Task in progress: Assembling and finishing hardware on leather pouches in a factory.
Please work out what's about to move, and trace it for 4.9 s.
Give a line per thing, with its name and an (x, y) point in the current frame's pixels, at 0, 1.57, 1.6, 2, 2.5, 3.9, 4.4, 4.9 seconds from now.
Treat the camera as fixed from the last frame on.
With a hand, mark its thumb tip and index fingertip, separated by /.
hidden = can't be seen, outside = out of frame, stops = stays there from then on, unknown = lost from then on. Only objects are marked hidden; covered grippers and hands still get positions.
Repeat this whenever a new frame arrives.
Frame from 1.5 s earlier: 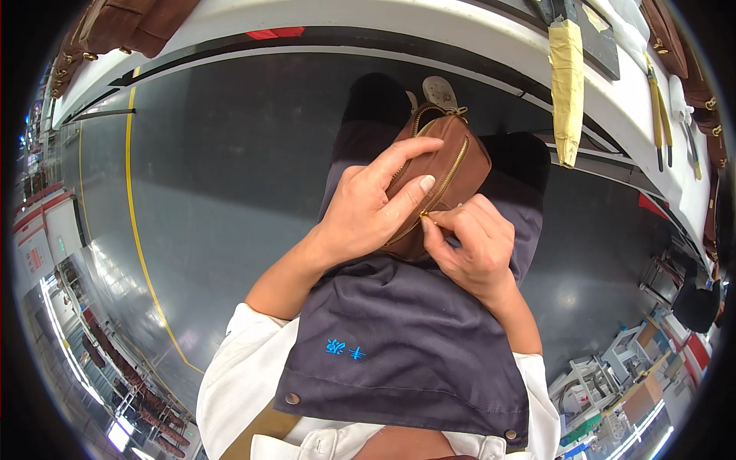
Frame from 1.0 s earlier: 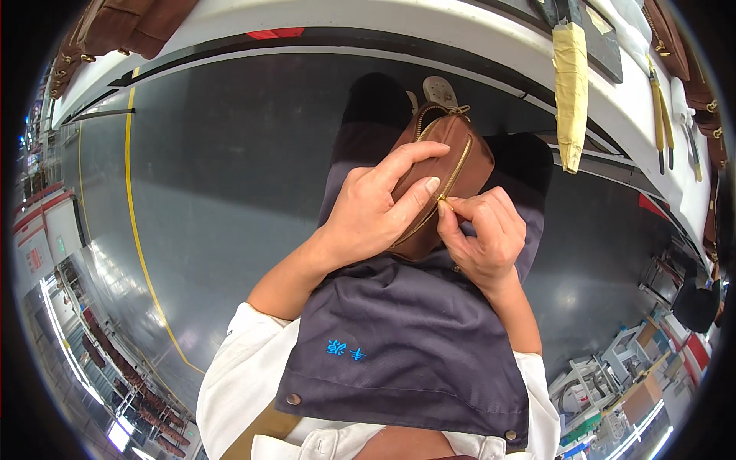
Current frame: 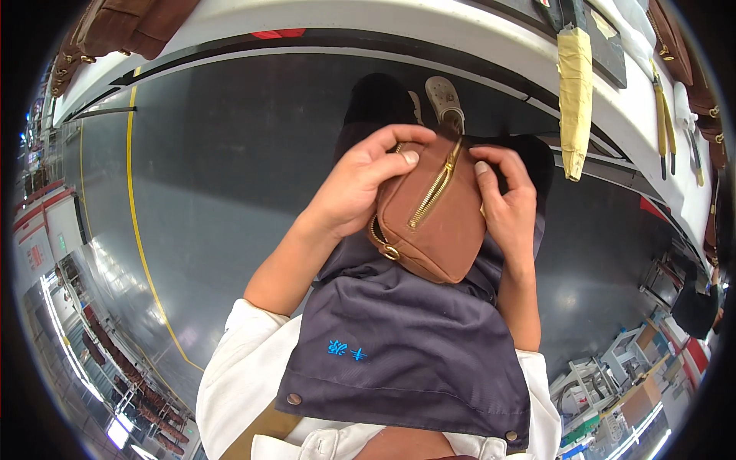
brown pouch with gold zippers: (431, 207) (431, 185) (431, 185) (430, 184) (432, 184) (432, 157) (419, 161) (412, 140)
left hand: (415, 154)/(432, 138) (416, 187)/(436, 154) (416, 188)/(436, 155) (422, 187)/(436, 156) (420, 187)/(436, 156) (436, 240)/(459, 222) (382, 213)/(401, 161) (410, 184)/(399, 143)
right hand: (480, 167)/(475, 157) (464, 187)/(456, 171) (464, 189)/(455, 173) (462, 188)/(454, 167) (472, 186)/(466, 175) (480, 152)/(470, 131) (463, 149)/(465, 112) (451, 166)/(456, 106)

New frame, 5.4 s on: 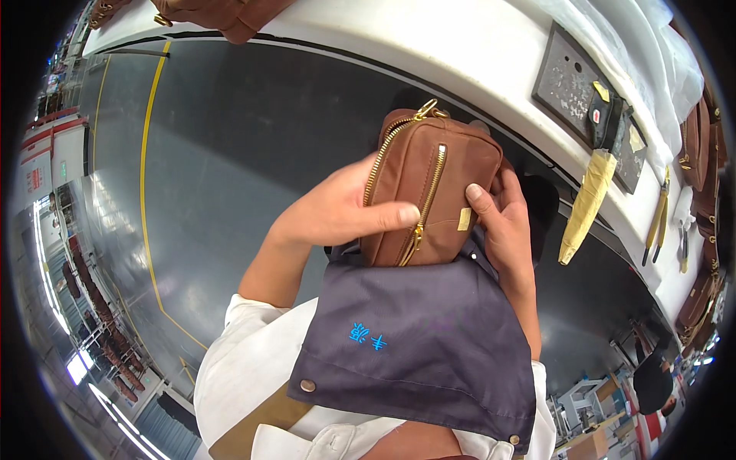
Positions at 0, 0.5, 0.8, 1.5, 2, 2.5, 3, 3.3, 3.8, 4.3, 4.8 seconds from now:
brown pouch with gold zippers: (431, 190) (432, 162) (439, 148) (427, 169) (436, 174) (408, 179) (367, 198) (367, 202) (373, 179) (408, 92) outside
left hand: (415, 189)/(428, 156) (440, 176)/(428, 183) (444, 185)/(434, 180) (431, 232)/(425, 210) (439, 249)/(438, 233) (415, 243)/(416, 226) (382, 240)/(372, 240) (385, 242)/(376, 240) (386, 232)/(376, 221) (368, 98)/(358, 5) outside
right hand: (471, 185)/(481, 149) (426, 242)/(451, 217) (440, 234)/(452, 216) (449, 219)/(455, 208) (455, 230)/(465, 220) (438, 233)/(442, 219) (401, 241)/(393, 232) (401, 242)/(395, 232) (405, 217)/(404, 212) (455, 143)/(456, 139) (439, 141)/(441, 138)

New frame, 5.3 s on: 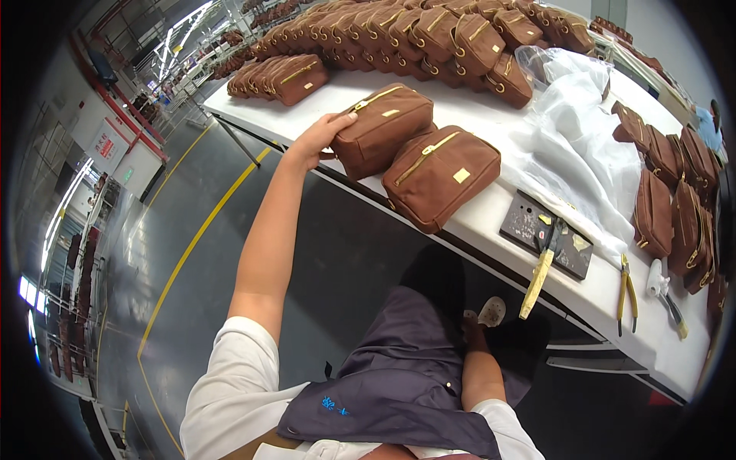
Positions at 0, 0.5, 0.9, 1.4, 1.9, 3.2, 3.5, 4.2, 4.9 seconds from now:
brown pouch with gold zippers: (443, 177) (443, 177) (443, 177) (443, 177) (443, 177) (443, 177) (443, 177) (344, 83) (343, 80)
pair of brown zippered pouches: (383, 129) (395, 130) (391, 134) (401, 131) (397, 124) (322, 80) (318, 74) stops
left hand: (367, 113)/(364, 121) (364, 115)/(360, 131) (370, 123)/(369, 137) (378, 122)/(378, 136) (370, 118)/(368, 111) (312, 71)/(289, 67) (425, 196)/(431, 140) (330, 91)/(330, 70) (414, 135)/(413, 116)
right hand: (458, 320)/(456, 316) (454, 309)/(450, 310) (460, 310)/(452, 311) (461, 310)/(455, 314) (471, 317)/(474, 312) (505, 255)/(505, 242) (506, 254)/(507, 243) (499, 249)/(503, 240) (473, 316)/(470, 291)

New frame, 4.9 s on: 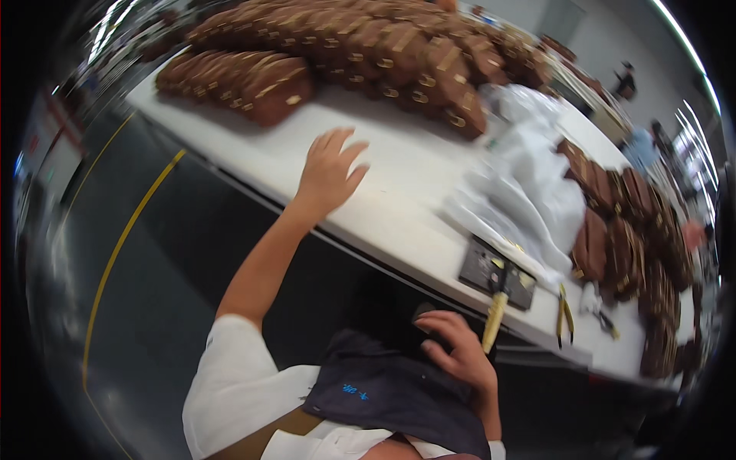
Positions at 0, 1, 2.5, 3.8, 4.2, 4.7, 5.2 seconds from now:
brown pouch with gold zippers: hidden (643, 258) (411, 366) (388, 347) (386, 351) stops
small gold zipper pull: hidden hidden hidden (512, 242) (527, 261) (516, 286) (518, 289)
left hand: (362, 165)/(362, 144) (403, 287)/(412, 280) (417, 347)/(414, 341) (407, 354)/(403, 343) (403, 356)/(399, 345) (404, 358)/(400, 348) (406, 357)/(404, 348)
right hand: (432, 348)/(427, 327) (646, 278)/(652, 276) (422, 377)/(423, 367) (517, 243)/(516, 240) (528, 267)/(529, 258) (521, 295)/(521, 286) (523, 296)/(526, 285)

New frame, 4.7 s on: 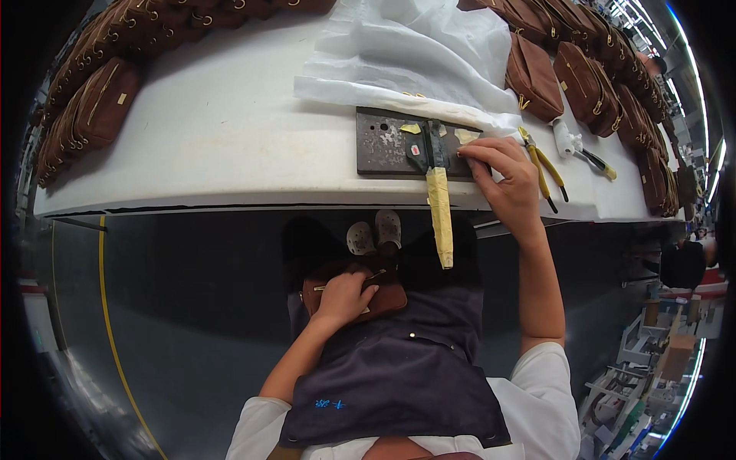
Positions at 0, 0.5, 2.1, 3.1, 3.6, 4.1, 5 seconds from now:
brown pouch with gold zippers: (354, 293) (356, 294) (365, 292) (350, 271) (352, 268) (412, 290) (436, 271)
small gold zipper pull: (459, 152) (463, 154) (419, 275) (395, 259) (397, 262) (424, 286) (445, 260)
left hand: (376, 288)/(367, 278) (377, 287)/(371, 276) (397, 289)/(392, 280) (392, 264)/(389, 257) (395, 270)/(391, 262) (421, 294)/(420, 288) (441, 258)/(440, 246)
right hand: (472, 161)/(465, 149) (474, 162)/(472, 146) (427, 276)/(426, 270) (395, 259)/(397, 252) (395, 265)/(397, 258) (419, 259)/(416, 242) (462, 230)/(461, 225)

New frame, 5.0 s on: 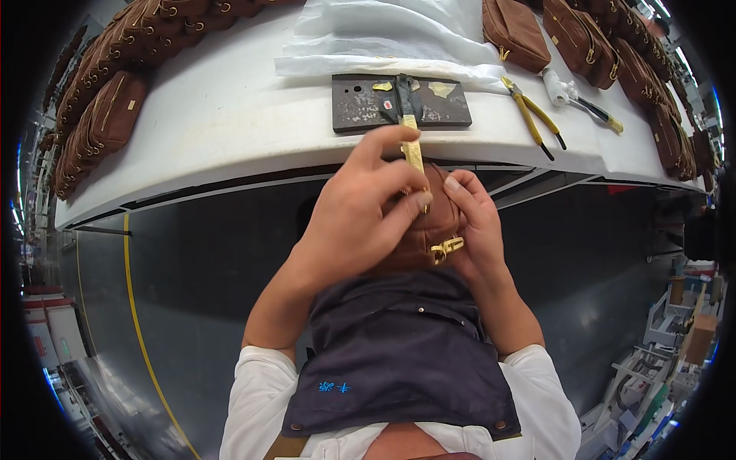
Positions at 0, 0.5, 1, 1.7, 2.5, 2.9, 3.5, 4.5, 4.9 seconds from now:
brown pouch with gold zippers: (423, 221) (399, 205) (403, 202) (404, 203) (401, 206) (399, 208) (395, 208) (397, 206) (403, 202)
small gold zipper pull: (425, 205) (422, 192) (417, 185) (421, 185) (427, 188) (431, 186) hidden (433, 189) (434, 190)
hammer with white-wrapped head: (578, 102) (578, 102) (578, 102) (582, 101) (574, 142) (521, 184) (502, 204) (542, 181) (608, 113)
left hand: (421, 203)/(418, 191) (425, 255)/(432, 208) (404, 235)/(431, 196) (410, 232)/(432, 195) (409, 237)/(435, 198) (414, 237)/(438, 195) (422, 234)/(443, 199) stops
right hand: (450, 180)/(450, 176) (436, 175)/(441, 170) (521, 109)/(532, 94) (565, 93)/(564, 82) (583, 141)/(561, 153) (522, 199)/(522, 172) (505, 222)/(499, 195) (543, 195)/(544, 171) (603, 118)/(605, 111)

